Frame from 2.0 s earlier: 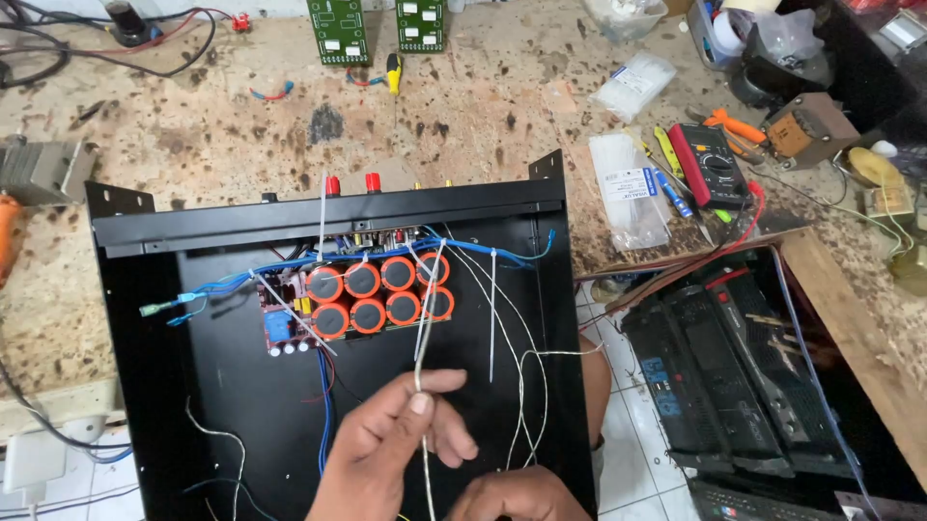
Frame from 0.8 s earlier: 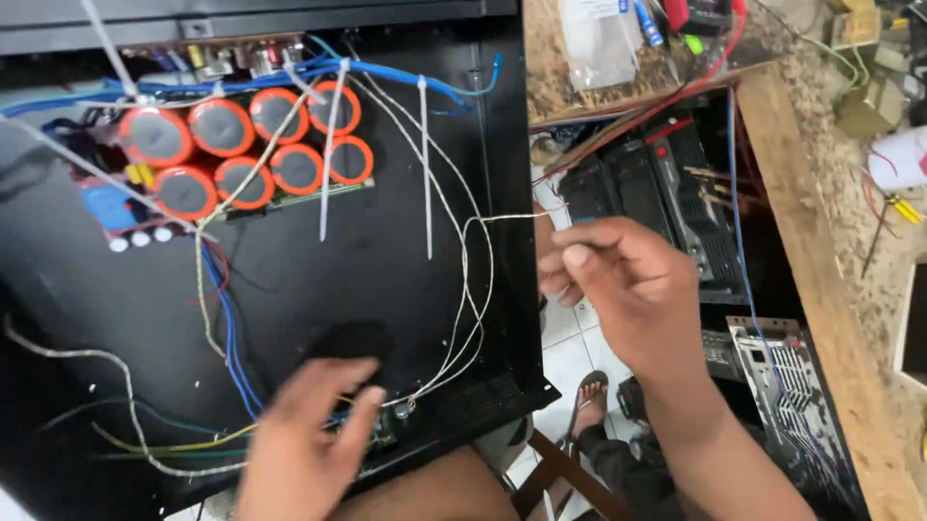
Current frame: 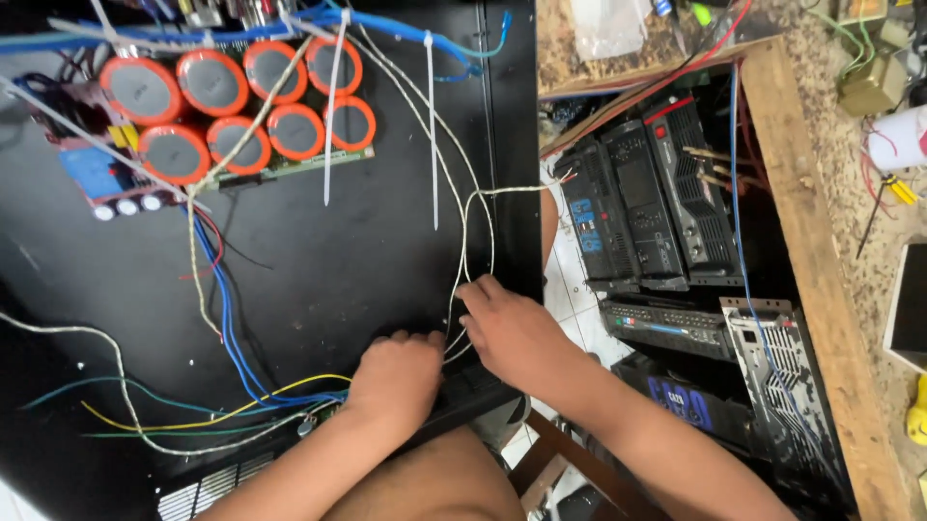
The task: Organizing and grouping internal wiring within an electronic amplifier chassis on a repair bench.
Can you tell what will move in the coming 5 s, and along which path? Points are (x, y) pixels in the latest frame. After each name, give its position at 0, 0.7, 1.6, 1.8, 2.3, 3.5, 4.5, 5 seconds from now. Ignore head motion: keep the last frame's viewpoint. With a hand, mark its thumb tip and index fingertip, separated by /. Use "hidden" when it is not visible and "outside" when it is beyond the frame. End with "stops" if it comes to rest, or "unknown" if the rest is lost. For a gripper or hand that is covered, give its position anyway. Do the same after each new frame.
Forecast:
bunch of three white cables: (471, 260) (457, 238) (461, 225) (458, 235) (432, 222) (432, 248) (440, 245) (446, 250)
white zip tie: hidden (541, 441) (541, 441) (541, 441) (541, 441) hidden hidden (523, 351)
left hand: (430, 375)/(427, 357) (426, 350)/(437, 354) (463, 355)/(449, 360) (461, 360)/(454, 357) (460, 362)/(446, 369) (461, 363)/(441, 373) (465, 365)/(450, 370) (458, 365)/(452, 360)
right hand: (467, 322)/(467, 306) (484, 329)/(449, 300) (475, 318)/(466, 322) (468, 321)/(444, 299) (439, 311)/(439, 264) unknown

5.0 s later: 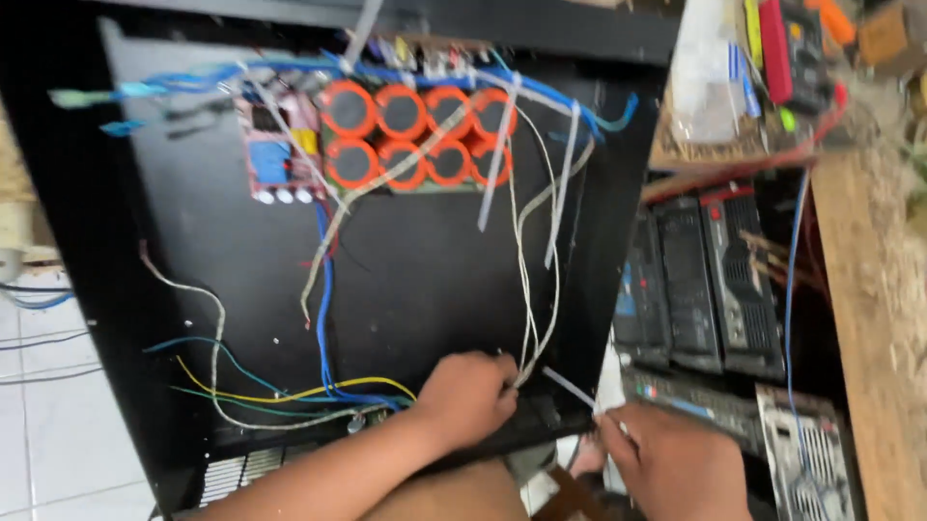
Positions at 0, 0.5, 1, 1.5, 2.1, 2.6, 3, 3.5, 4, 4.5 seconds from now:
bunch of three white cables: (533, 282) (545, 294) (547, 299) (544, 301) (532, 285) (550, 287) (548, 290) (551, 286) (560, 286) (569, 286)
white zip tie: (579, 394) (530, 398) (525, 385) (521, 389) (542, 398) (524, 378) (509, 386) (503, 375) (504, 379) (516, 385)
left hand: (510, 394)/(503, 388) (512, 393)/(519, 381) (505, 375)/(513, 370) (507, 379)/(509, 367) (495, 366)/(494, 372) (489, 396)/(522, 366) (490, 390)/(504, 387) (485, 373)/(494, 370) (493, 384)/(476, 392) (518, 399)/(528, 397)
right hand: (608, 424)/(614, 440) (556, 411)/(577, 433) (553, 400)/(553, 394) (557, 401)/(563, 406) (590, 423)/(601, 429) (556, 395)/(568, 402) (538, 394)/(546, 403) (541, 394)/(538, 388) (539, 405)/(544, 401) (545, 429)/(531, 404)

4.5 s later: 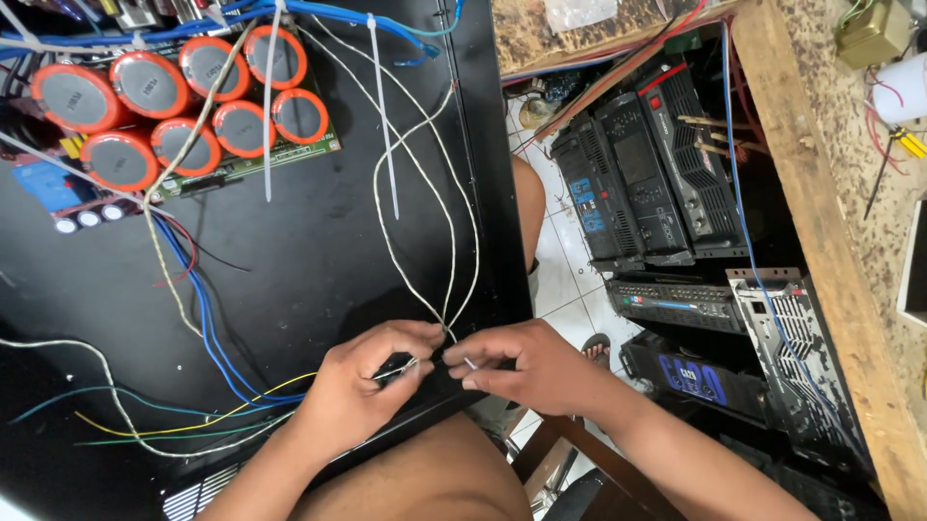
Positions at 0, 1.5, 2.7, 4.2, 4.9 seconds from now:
bunch of three white cables: (449, 232) (442, 226) (445, 232) (441, 253) (443, 247)
white zip tie: (440, 344) (434, 336) (452, 372) (462, 332) (462, 340)
left hand: (422, 362)/(429, 358) (428, 356)/(439, 345) (437, 358)/(434, 339) (418, 345)/(437, 339) (425, 360)/(441, 351)
right hand: (464, 383)/(448, 362) (448, 357)/(439, 342) (474, 382)/(479, 392) (470, 340)/(451, 320) (459, 335)/(469, 331)

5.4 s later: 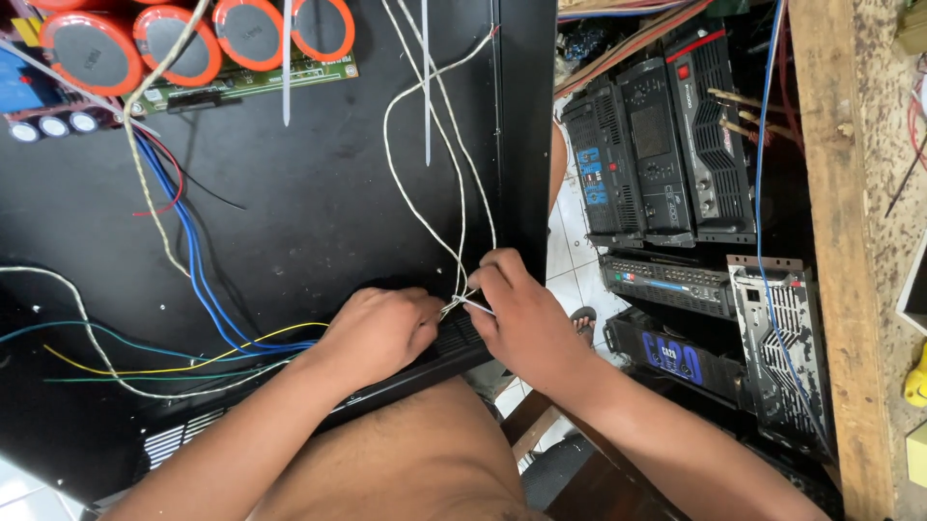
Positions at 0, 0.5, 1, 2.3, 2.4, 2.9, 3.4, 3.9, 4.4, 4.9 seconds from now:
bunch of three white cables: (462, 203) (452, 203) (469, 202) (473, 204) (473, 203) (473, 199) (473, 187) (468, 184) (472, 187) (475, 196)
white zip tie: (474, 304) (466, 302) (454, 303) (443, 315) (447, 316) (446, 319) (445, 323) (447, 320) (445, 322) (487, 343)
left hand: (437, 319)/(431, 326) (434, 327)/(422, 336) (434, 314)/(440, 305) (434, 307)/(442, 308) (442, 312)/(444, 311) (432, 308)/(438, 309) (430, 316)/(434, 326) (428, 317)/(425, 321) (426, 315)/(426, 327) (436, 318)/(435, 329)
right hand: (470, 299)/(476, 290) (468, 301)/(469, 295) (468, 305)/(465, 307) (460, 320)/(451, 313) (460, 320)/(450, 313) (459, 320)/(460, 327) (471, 327)/(460, 327) (469, 319)/(456, 329) (470, 323)/(446, 329) outside

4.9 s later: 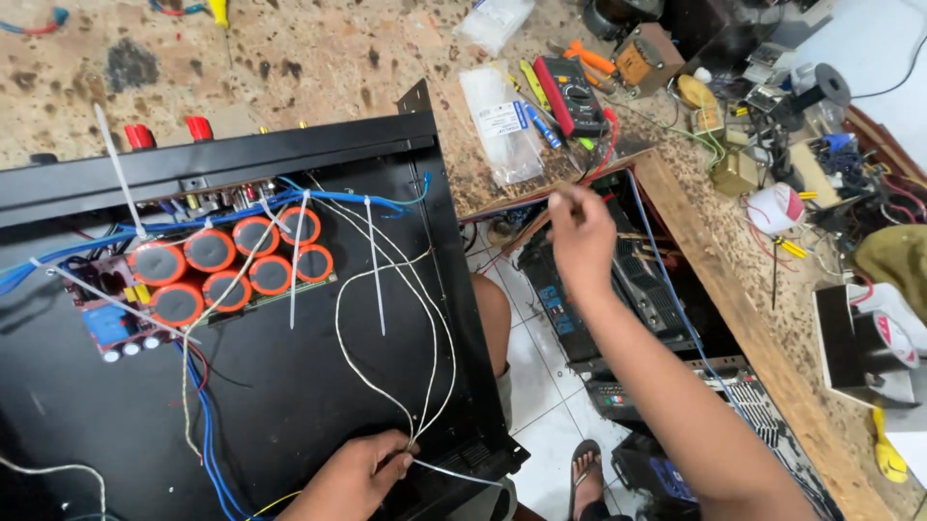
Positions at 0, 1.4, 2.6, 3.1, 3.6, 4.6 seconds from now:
bunch of three white cables: (433, 347) (428, 344) (420, 329) stops
white zip tie: (461, 475) (461, 491) (444, 479) (437, 484) (439, 475) (440, 473)
white zip tie: hidden (534, 357) (416, 417) (413, 427) (413, 421) (415, 413)
left hand: (412, 457)/(413, 469) (410, 449)/(438, 438) (412, 434)/(420, 417) (403, 432)/(418, 405) (380, 433)/(369, 446) (390, 443)/(413, 417)
right hand: (553, 203)/(557, 197) (559, 422)/(546, 365) (425, 410)/(414, 391) (417, 429)/(405, 425) (441, 437)/(442, 431) (447, 430)/(427, 410)

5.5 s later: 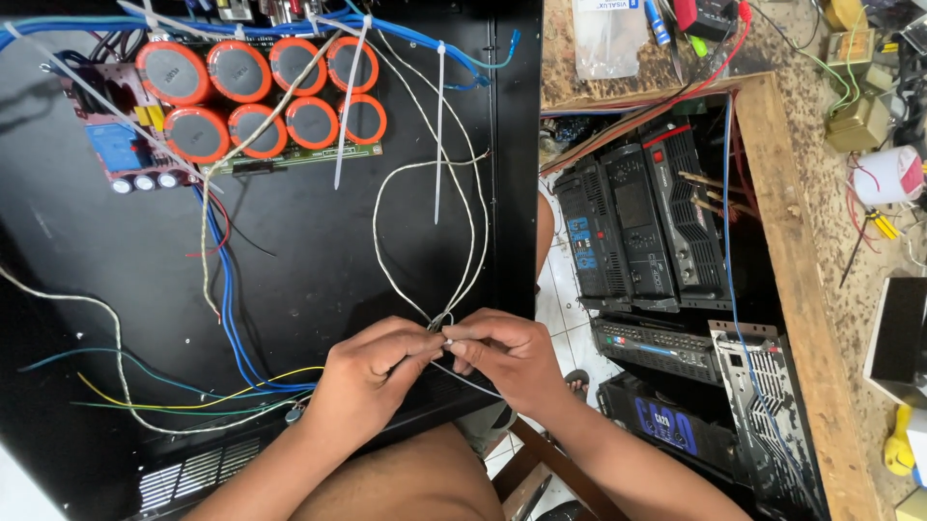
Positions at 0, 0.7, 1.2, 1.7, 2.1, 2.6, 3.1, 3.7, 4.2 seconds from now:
white zip tie: (466, 382) (454, 377) (446, 373) (474, 391) (478, 400) (473, 384) (470, 385) (463, 374) (462, 370)
white zip tie: (446, 326) (443, 329) (450, 367) (471, 378) (487, 361) (465, 349) (462, 336) (462, 339) (473, 325)
left hand: (434, 354)/(443, 345) (430, 364)/(440, 353) (429, 341)/(427, 344) (439, 348)/(436, 351) (436, 345)/(437, 347) (431, 335)/(435, 325) (439, 310)/(453, 307) (442, 324)/(450, 324) (447, 315)/(439, 320)
right hand: (454, 349)/(445, 333) (447, 360)/(452, 364) (460, 374)/(470, 389) (462, 312)/(453, 304) (461, 321)/(476, 327) (463, 353)/(457, 353) (473, 345)/(454, 337) (478, 342)/(465, 345) (477, 329)/(449, 335)

